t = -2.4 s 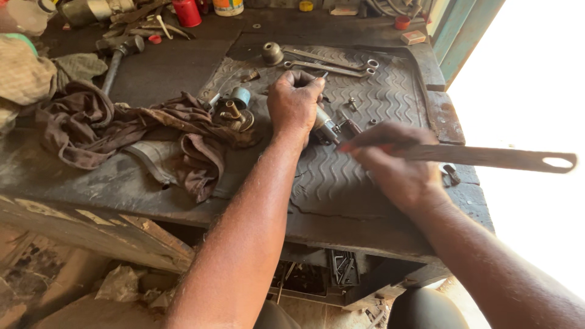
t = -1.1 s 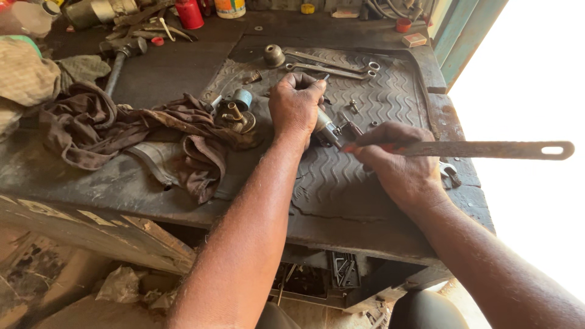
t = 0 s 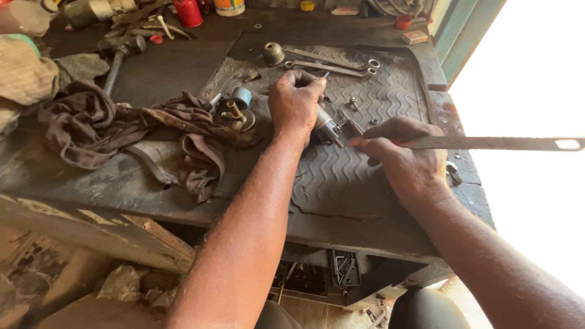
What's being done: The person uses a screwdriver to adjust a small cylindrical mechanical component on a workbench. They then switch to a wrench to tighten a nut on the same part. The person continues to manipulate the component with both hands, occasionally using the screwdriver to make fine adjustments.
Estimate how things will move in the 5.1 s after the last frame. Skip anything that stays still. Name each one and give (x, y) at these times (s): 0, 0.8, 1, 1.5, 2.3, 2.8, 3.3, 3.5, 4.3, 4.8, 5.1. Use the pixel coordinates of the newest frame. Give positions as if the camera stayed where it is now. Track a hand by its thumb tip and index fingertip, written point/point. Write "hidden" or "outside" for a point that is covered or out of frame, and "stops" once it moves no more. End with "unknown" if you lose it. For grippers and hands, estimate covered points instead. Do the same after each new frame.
cylindrical metal fuel pump: (323, 122) (321, 121) (323, 121) (323, 121) (322, 115) (322, 112) (315, 111) (314, 113) stops
long flat blade with orange tip: (468, 143) (458, 147) (469, 147) (443, 141) (430, 107) (428, 75) (397, 83) (395, 83) (406, 136) (411, 133) (410, 131)
left hand: (324, 79)/(319, 84) (324, 79)/(317, 85) (324, 79)/(317, 85) (324, 80)/(318, 85) (330, 66)/(323, 72) (333, 68)/(329, 74) (327, 68)/(324, 71) (328, 71)/(325, 75) (322, 71)/(319, 77) stops
right hand: (359, 144)/(362, 142) (360, 154)/(355, 148) (362, 144)/(361, 140) (352, 164)/(354, 162) (373, 62)/(380, 60) (374, 74)/(374, 76) (341, 123)/(345, 129) (337, 124)/(343, 128) (346, 136)/(349, 130) stops

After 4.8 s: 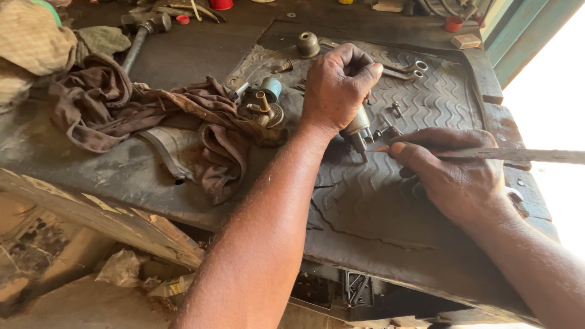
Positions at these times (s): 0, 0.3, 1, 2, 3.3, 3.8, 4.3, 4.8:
cylindrical metal fuel pump: (356, 121) (357, 120) (361, 124) (360, 125) hidden hidden (351, 132) (344, 99)
long flat blade with orange tip: (489, 154) (488, 151) (402, 186) (494, 147) hidden hidden (388, 147) (388, 147)
brown cloth rag: (148, 110) (148, 110) (148, 110) (148, 110) (150, 111) (153, 85) (238, 116) (215, 125)
left hand: (378, 67)/(371, 74) (380, 67)/(372, 75) (384, 66)/(372, 71) (386, 68)/(374, 72) (355, 57)/(358, 72) (359, 60)/(358, 68) (356, 100)/(355, 94) (351, 31)/(357, 43)
right hand: (401, 152)/(402, 145) (401, 149)/(399, 142) (378, 181)/(371, 165) (411, 147)/(403, 142) (246, 132)/(266, 106) outside (448, 32)/(443, 24) (443, 50)/(448, 33)

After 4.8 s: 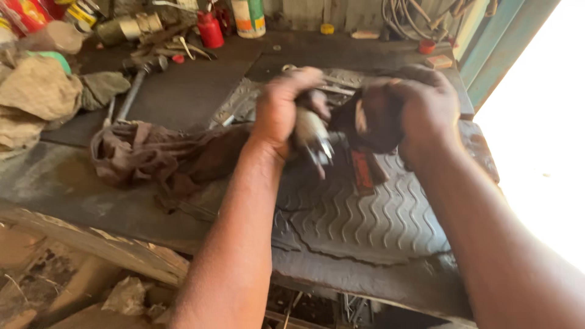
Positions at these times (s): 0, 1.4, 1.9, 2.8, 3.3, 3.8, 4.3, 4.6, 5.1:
cylindrical metal fuel pump: (311, 131) (305, 117) (301, 120) (297, 118) (296, 118) (297, 117) (293, 113) (312, 128) (304, 128)
brown cloth rag: (206, 155) (179, 158) (188, 163) (185, 168) (182, 173) (183, 173) (193, 159) (196, 156) (191, 156)
left hand: (310, 73)/(317, 82) (292, 76)/(288, 76) (291, 80)/(288, 83) (282, 78)/(280, 84) (281, 84)/(279, 87) (280, 82)/(279, 88) (277, 67)/(285, 76) (302, 66)/(295, 77) (298, 67)/(294, 75)
right hand: (397, 82)/(401, 67) (332, 128)/(335, 145) (318, 143)/(334, 142) (311, 147)/(330, 141) (316, 143)/(334, 148) (319, 135)/(325, 148) (361, 101)/(351, 108) (369, 124)/(380, 115) (363, 119)/(366, 99)

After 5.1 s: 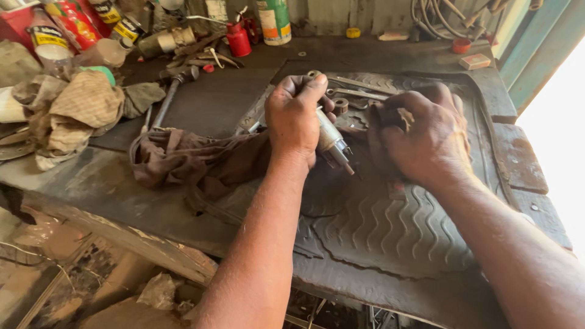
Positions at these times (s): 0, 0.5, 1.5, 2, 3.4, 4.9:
cylindrical metal fuel pump: (327, 134) (309, 119) (320, 124) (336, 139) (347, 149) (346, 148)
long flat blade with orange tip: (397, 189) (397, 189) (397, 189) (397, 189) (397, 189) (421, 235)
left hand: (321, 73)/(317, 81) (290, 65)/(291, 71) (305, 69)/(307, 74) (333, 84)/(335, 87) (356, 104)/(363, 108) (367, 104)/(366, 109)
right hand: (390, 125)/(393, 104) (356, 149)/(345, 157) (349, 159)/(338, 169) (414, 157)/(419, 133) (402, 162)/(423, 155) (382, 209)/(384, 200)

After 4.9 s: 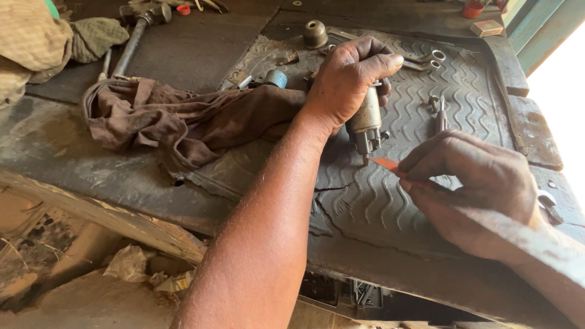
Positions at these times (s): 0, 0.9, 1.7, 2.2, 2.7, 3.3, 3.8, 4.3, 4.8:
long flat blade with orange tip: (480, 217) (485, 229) (462, 248) (483, 224) (484, 223) (485, 224) (492, 216) (488, 226) (490, 227)
left hand: (398, 58)/(394, 67) (398, 65)/(392, 70) (401, 69)/(395, 72) stops
right hand: (410, 184)/(415, 174) (406, 191)/(400, 176) (394, 195)/(391, 189) (404, 186)/(404, 174) (404, 184)/(405, 179) (402, 187)/(404, 178) (405, 183)/(406, 178) (399, 187)/(399, 177) (407, 186)/(409, 179)

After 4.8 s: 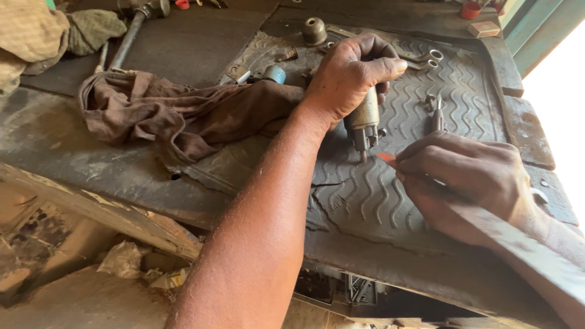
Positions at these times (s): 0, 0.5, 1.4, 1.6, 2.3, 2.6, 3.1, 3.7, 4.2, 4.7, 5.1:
long flat blade with orange tip: (484, 223) (470, 244) (452, 245) (453, 244) (484, 226) (485, 223) (485, 230) (504, 233) (481, 221) (479, 204) (490, 191)
left hand: (403, 66)/(397, 66) (404, 65)/(396, 67) (405, 66)/(397, 67) (405, 67)/(397, 67) (404, 66)/(396, 68) (403, 67)/(393, 70) (399, 65)/(391, 66) (380, 87)/(373, 91) (378, 91)/(372, 94) (387, 85)/(381, 87) (393, 72)/(390, 73)
right hand: (404, 182)/(406, 175) (397, 184)/(388, 173) (397, 205)/(374, 172) (395, 198)/(372, 167) (406, 178)/(390, 168) (407, 176)/(387, 165) (404, 177)/(389, 171) (411, 184)/(401, 172) (396, 185)/(384, 172) (400, 182)/(395, 163) (407, 172)/(404, 157)

